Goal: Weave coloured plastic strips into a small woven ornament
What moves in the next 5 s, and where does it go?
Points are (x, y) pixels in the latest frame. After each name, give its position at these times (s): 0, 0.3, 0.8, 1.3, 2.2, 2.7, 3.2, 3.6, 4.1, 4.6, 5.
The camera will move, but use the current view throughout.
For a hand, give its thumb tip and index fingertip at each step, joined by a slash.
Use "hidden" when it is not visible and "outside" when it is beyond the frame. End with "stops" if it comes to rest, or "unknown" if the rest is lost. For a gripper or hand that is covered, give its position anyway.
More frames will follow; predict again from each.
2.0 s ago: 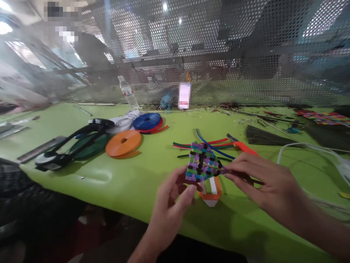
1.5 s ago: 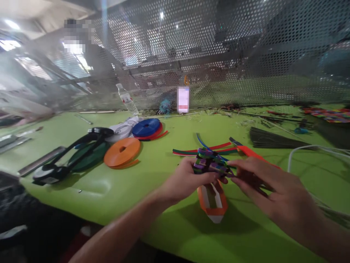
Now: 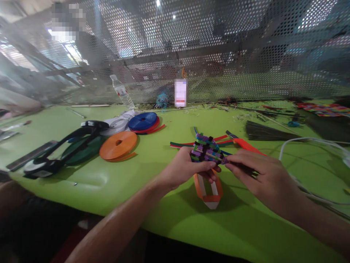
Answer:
multicoloured woven ornament on a stick: (207, 151) (206, 149) (206, 149) (206, 150) (222, 137) (215, 144) (213, 147) stops
folded orange plastic strip: (211, 198) (211, 198) (211, 198) (211, 198) (198, 177) (195, 172) (212, 185) (212, 197) (211, 194) (211, 200) (211, 202)
left hand: (221, 165)/(218, 165) (219, 164)/(218, 166) (219, 163)/(217, 166) (218, 163)/(216, 168) (225, 199)/(217, 191) (191, 194)/(192, 201) (199, 188)/(202, 193) (204, 203)/(210, 195) (201, 200)/(205, 190) (203, 201)/(210, 199) (200, 213)/(209, 195)
right hand: (229, 164)/(224, 164) (229, 164)/(222, 163) (229, 164)/(221, 163) (228, 165)/(222, 163) (239, 148)/(236, 148) (236, 154)/(230, 149) (212, 179)/(213, 168) (210, 185)/(206, 167) (218, 189)/(218, 193) (216, 195)/(217, 202) (224, 201)/(216, 206)

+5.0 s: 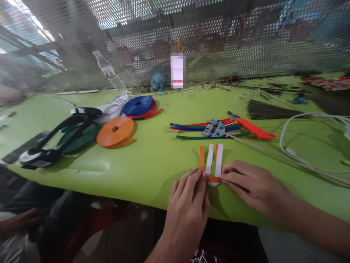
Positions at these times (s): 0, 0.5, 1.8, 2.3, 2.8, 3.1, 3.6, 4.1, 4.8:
folded orange plastic strip: (214, 179) (215, 178) (210, 176) (207, 164) (207, 164) (205, 161) (208, 160) (211, 161) (211, 158)
folded white plastic strip: (214, 164) (215, 162) (219, 163) (215, 157) (212, 158) (205, 163) (213, 155) (217, 160) (216, 162)
left hand: (203, 190)/(212, 173) (208, 177)/(217, 175) (199, 177)/(208, 170) (201, 179)/(209, 168) (201, 180)/(208, 171) (202, 180)/(208, 171) (204, 181)/(209, 164) (207, 181)/(211, 165) (203, 179)/(211, 161)
right hand: (227, 178)/(218, 183) (224, 179)/(218, 178) (219, 179)/(217, 184) (219, 176)/(210, 172) (213, 171)/(196, 163) (208, 165)/(194, 156) (215, 164)/(204, 158) (217, 171)/(208, 164) (216, 166)/(208, 160)

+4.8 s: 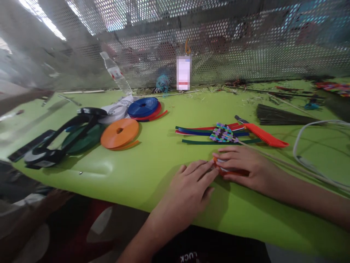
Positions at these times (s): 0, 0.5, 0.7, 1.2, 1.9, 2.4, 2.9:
left hand: (210, 187)/(219, 169) (213, 183)/(219, 173) (213, 185)/(220, 173) (211, 186)/(220, 172) (210, 188)/(216, 171) (212, 186)/(217, 173) (212, 188)/(217, 180)

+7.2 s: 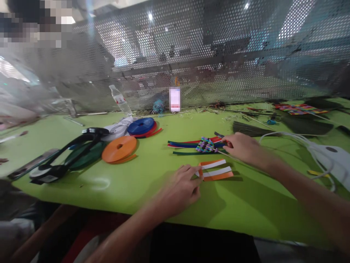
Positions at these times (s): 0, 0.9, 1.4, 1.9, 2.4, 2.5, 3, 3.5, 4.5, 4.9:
left hand: (196, 185)/(202, 182) (198, 191)/(204, 177) (200, 188)/(205, 175) (199, 186)/(204, 175) (197, 190)/(204, 176) (196, 191)/(204, 177) (197, 193)/(203, 175) (195, 190)/(203, 175) (198, 190)/(205, 176) (199, 191)/(205, 175)
right hand: (223, 144)/(225, 145) (220, 166)/(214, 163) (225, 173)/(217, 170) (233, 178)/(217, 175) (227, 175)/(215, 170) (226, 175)/(214, 171) (225, 174)/(214, 170) (222, 180)/(211, 167) (225, 176)/(210, 174) (224, 176)/(212, 175)

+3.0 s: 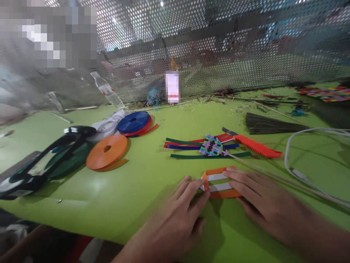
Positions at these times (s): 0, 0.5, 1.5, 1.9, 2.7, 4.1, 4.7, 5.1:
left hand: (202, 215)/(211, 190) (200, 211)/(211, 190) (204, 213)/(213, 192) (205, 214)/(213, 190) (206, 213)/(213, 189) (204, 213)/(212, 191) (200, 213)/(210, 195) (200, 212)/(210, 197)
right hand: (242, 192)/(225, 183) (237, 197)/(221, 178) (241, 192)/(219, 187) (239, 193)/(223, 188) (240, 192)/(229, 192) (227, 176)/(224, 180) (252, 133)/(238, 137) (249, 128)/(236, 135)

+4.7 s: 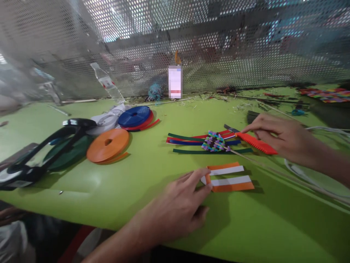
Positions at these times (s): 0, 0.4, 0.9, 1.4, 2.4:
blue plastic strip: (196, 143) (196, 143) (197, 143) (285, 105) (214, 126)
left hand: (202, 205)/(212, 189) (202, 204)/(211, 191) (205, 204)/(214, 188) (207, 202)/(213, 188) (209, 204)/(215, 187)
right hand: (255, 129)/(241, 134) (252, 125)/(239, 132) (236, 139)/(230, 138) (344, 68)/(337, 71) (234, 134)/(229, 132)

